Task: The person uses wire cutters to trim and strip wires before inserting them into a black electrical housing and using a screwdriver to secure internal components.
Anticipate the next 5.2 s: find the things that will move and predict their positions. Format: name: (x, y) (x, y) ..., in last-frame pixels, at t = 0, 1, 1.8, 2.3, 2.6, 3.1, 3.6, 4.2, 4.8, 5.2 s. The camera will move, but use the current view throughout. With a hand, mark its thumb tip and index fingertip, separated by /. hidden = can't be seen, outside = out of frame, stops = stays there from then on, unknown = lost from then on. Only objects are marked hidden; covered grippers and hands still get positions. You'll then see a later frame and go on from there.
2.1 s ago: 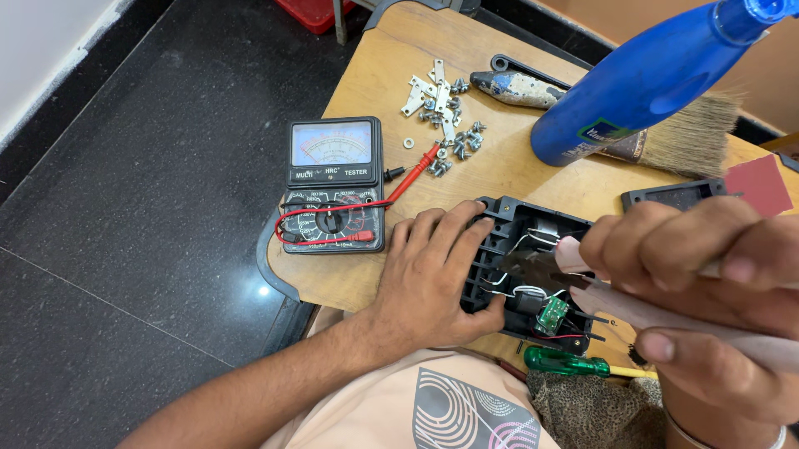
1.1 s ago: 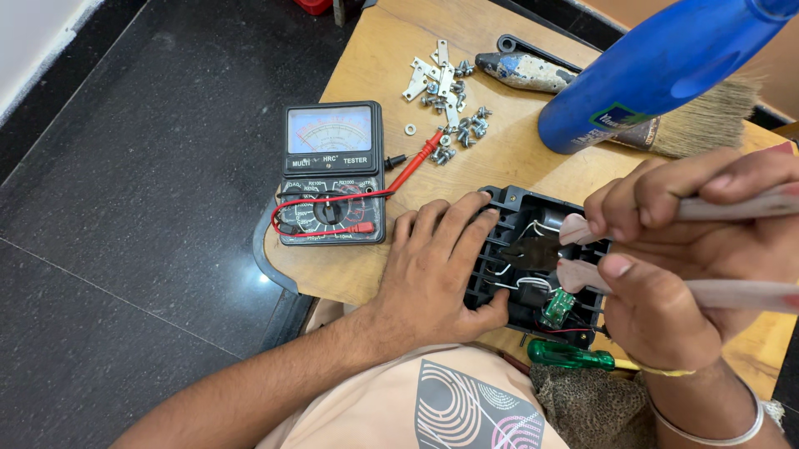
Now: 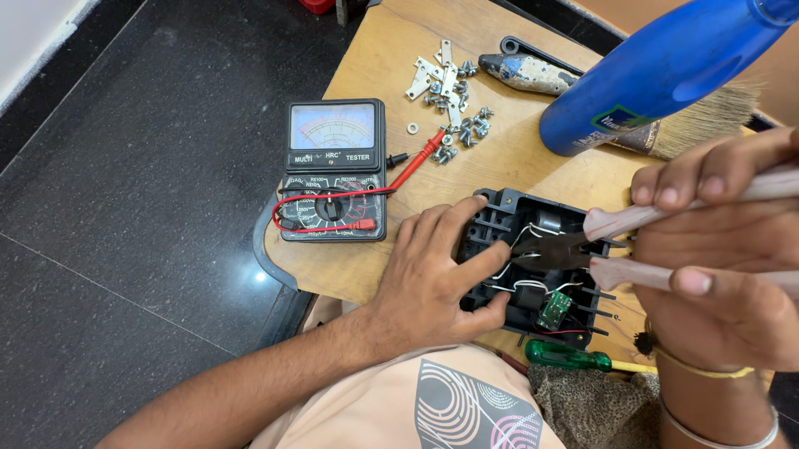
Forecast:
pink-handled pliers: (624, 249) (615, 268) (610, 258) (648, 257) (664, 263) (674, 267) (725, 305) (765, 335) (690, 317) (723, 332)
left hand: (497, 301)/(502, 253) (500, 305)/(495, 262) (516, 330)/(492, 252) (515, 336)/(493, 253) (508, 341)/(483, 251) (496, 344)/(482, 248) (498, 337)/(487, 238) (535, 333)/(533, 255) (435, 63)/(434, 53) (445, 53)/(467, 41)
right hand: (677, 277)/(737, 209) (660, 295)/(742, 226) (658, 267)/(741, 187) (705, 285)/outside (737, 295)/outside (723, 292)/outside unknown

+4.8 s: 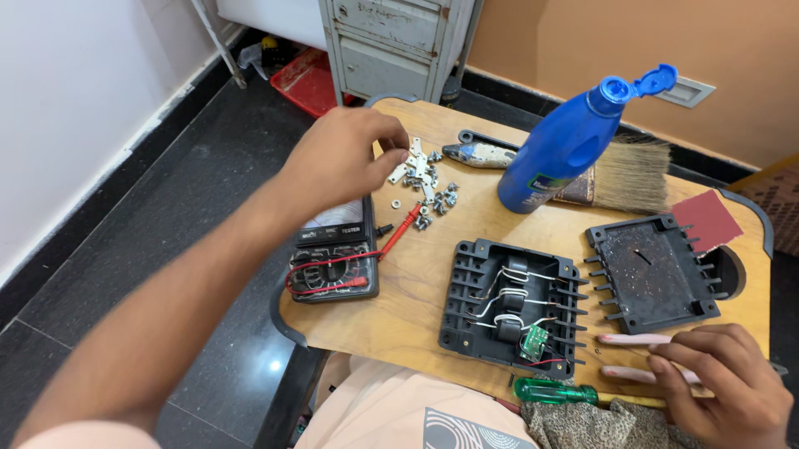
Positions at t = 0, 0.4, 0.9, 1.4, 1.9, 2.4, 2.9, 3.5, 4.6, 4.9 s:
pink-handled pliers: (668, 358) (696, 370) (689, 367) (723, 375) stops
black electrical housing with wires: (512, 307) (512, 307) (512, 307) (526, 312) (502, 275) stops
green-handled screwdriver: (597, 397) (597, 397) (597, 397) (597, 397) (601, 387) (584, 389) (643, 379) (587, 374) (670, 377) (670, 377)
small flat metal terminal strip: hidden (426, 138) (433, 129) (487, 261) (496, 304) (505, 305) (525, 305) (531, 311) (518, 342) (519, 350)
left hand: (403, 163)/(403, 155) (422, 148)/(438, 138) (427, 130)/(428, 126) (470, 273)/(473, 256) (485, 316)/(484, 302) (492, 319)/(490, 303) (514, 320)/(516, 299) (523, 325)/(527, 313) (504, 355)/(509, 343) (508, 360)/(513, 348)
right hand: (655, 354)/(662, 347) (632, 356)/(638, 350) (642, 359)/(650, 352) (531, 382)/(560, 324) (508, 353)/(549, 288) (571, 401)/(576, 374) (641, 407)/(641, 361) (584, 399)/(562, 360) (544, 443)/(539, 422) (515, 432)/(512, 411)

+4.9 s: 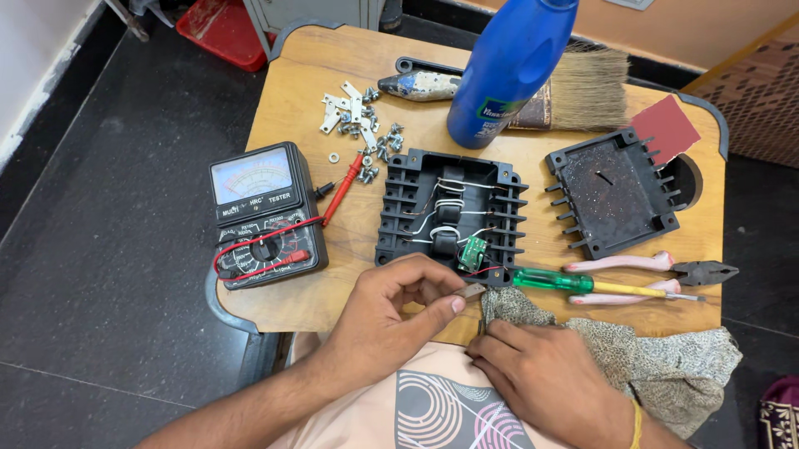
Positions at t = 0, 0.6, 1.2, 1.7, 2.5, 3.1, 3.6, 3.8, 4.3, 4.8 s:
small flat metal terminal strip: (468, 293) (483, 274) (523, 276) (511, 248) (527, 252) (522, 246) (538, 237) (525, 247) (524, 244) (526, 227)
small folded piece of red sandpaper: hidden (572, 264) (534, 269) (558, 263) (525, 259) (536, 231) (538, 253) (538, 237) (539, 225) (526, 245)
left hand: (457, 306)/(462, 292) (468, 294)/(462, 270) (511, 299)/(507, 278) (501, 264)/(508, 257) (508, 265)/(514, 270) (515, 259)/(522, 256) (523, 256)/(532, 247) (524, 261)/(532, 250) (517, 259)/(526, 248) (512, 243)/(521, 238)
right hand: (477, 369)/(473, 350) (583, 278)/(578, 256) (547, 267)/(533, 264) (586, 279)/(583, 262) (533, 276)/(549, 273) (531, 261)/(541, 262) (540, 270)/(553, 252) (543, 258)/(549, 235) (543, 254)/(544, 234) (537, 271)/(539, 249)

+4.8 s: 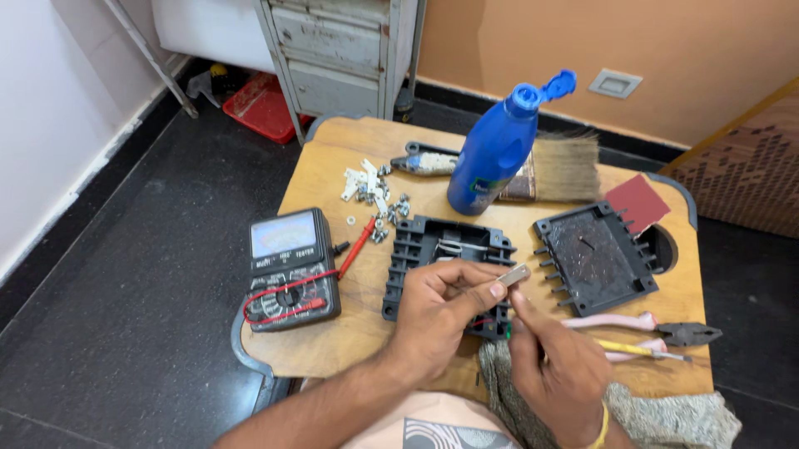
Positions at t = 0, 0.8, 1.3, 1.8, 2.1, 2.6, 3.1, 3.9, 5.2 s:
small flat metal terminal strip: (512, 277) (521, 288) (516, 286) (523, 294) (528, 296) (523, 301) (529, 297) (526, 290) (529, 291)
small folded piece of red sandpaper: (513, 293) (529, 289) (519, 273) (536, 269) (559, 275) (533, 273) (557, 277) (547, 280) (559, 282)
left hand: (500, 290)/(508, 286) (509, 299)/(517, 291) (508, 303)/(516, 291) (510, 308)/(520, 299) (512, 309)/(521, 306) (512, 312)/(519, 304) (509, 307)/(517, 305) (510, 305)/(517, 305) (508, 297)/(516, 298)
right hand: (523, 317)/(524, 296) (529, 312)/(535, 292) (525, 302)/(524, 278) (545, 291)/(543, 266) (555, 306)/(563, 285) (537, 304)/(539, 292) (556, 304)/(561, 291) (542, 310)/(551, 299) (556, 305)/(565, 294)

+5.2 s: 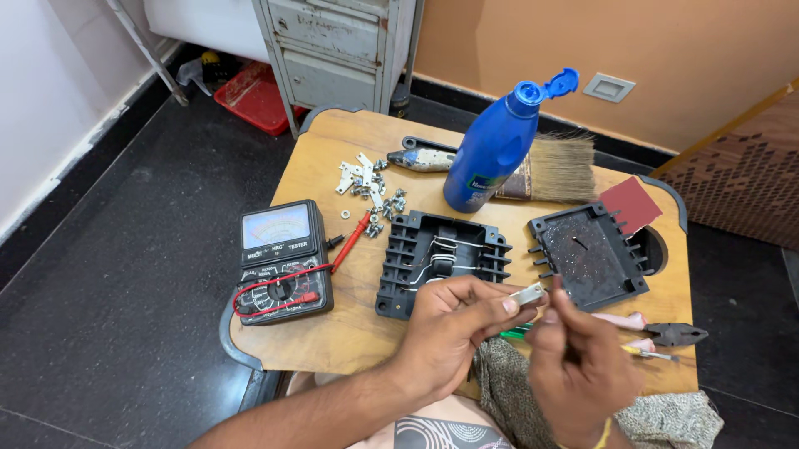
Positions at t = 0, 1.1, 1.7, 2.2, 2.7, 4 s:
small flat metal terminal strip: (527, 294) (535, 332) (518, 299) (520, 298) stops
small folded piece of red sandpaper: (556, 287) (540, 307) (560, 298) (538, 284) (540, 289) (516, 308)
left hand: (506, 300)/(514, 302) (517, 327)/(524, 328) (501, 309)/(503, 323) (508, 309)/(515, 308) (510, 308)/(512, 313) (509, 312)/(511, 314)
right hand: (553, 309)/(561, 299) (550, 327)/(553, 325) (563, 320)/(580, 290) (529, 310)/(538, 297) (532, 309)/(542, 295) (523, 316)/(526, 298)

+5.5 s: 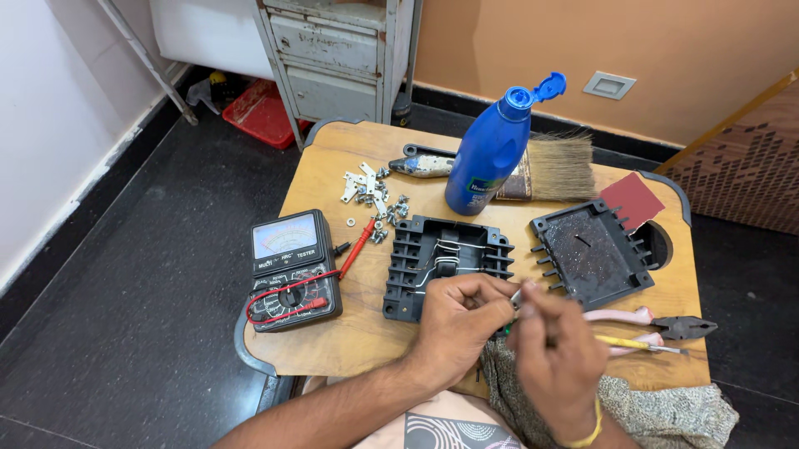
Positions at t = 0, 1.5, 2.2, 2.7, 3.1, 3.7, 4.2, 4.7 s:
small flat metal terminal strip: (517, 297) (523, 304) (528, 305) (531, 306) (540, 306) (533, 317) (528, 297) (537, 297)
small folded piece of red sandpaper: (526, 292) (537, 288) (541, 293) (561, 290) (549, 290) (539, 298) (526, 296) (525, 303)
left hand: (510, 303)/(515, 302) (514, 313)/(515, 317) (516, 315)/(520, 317) (514, 317)/(516, 323) (515, 322)/(514, 308) (515, 312)/(521, 308) (514, 300)/(522, 298) (517, 302)/(525, 298)
right hand: (524, 307)/(525, 289) (531, 312)/(533, 295) (536, 316)/(541, 303) (566, 305)/(572, 288) (577, 310)/(553, 304) (550, 318)/(542, 324) (535, 311)/(543, 290) (527, 313)/(532, 305)

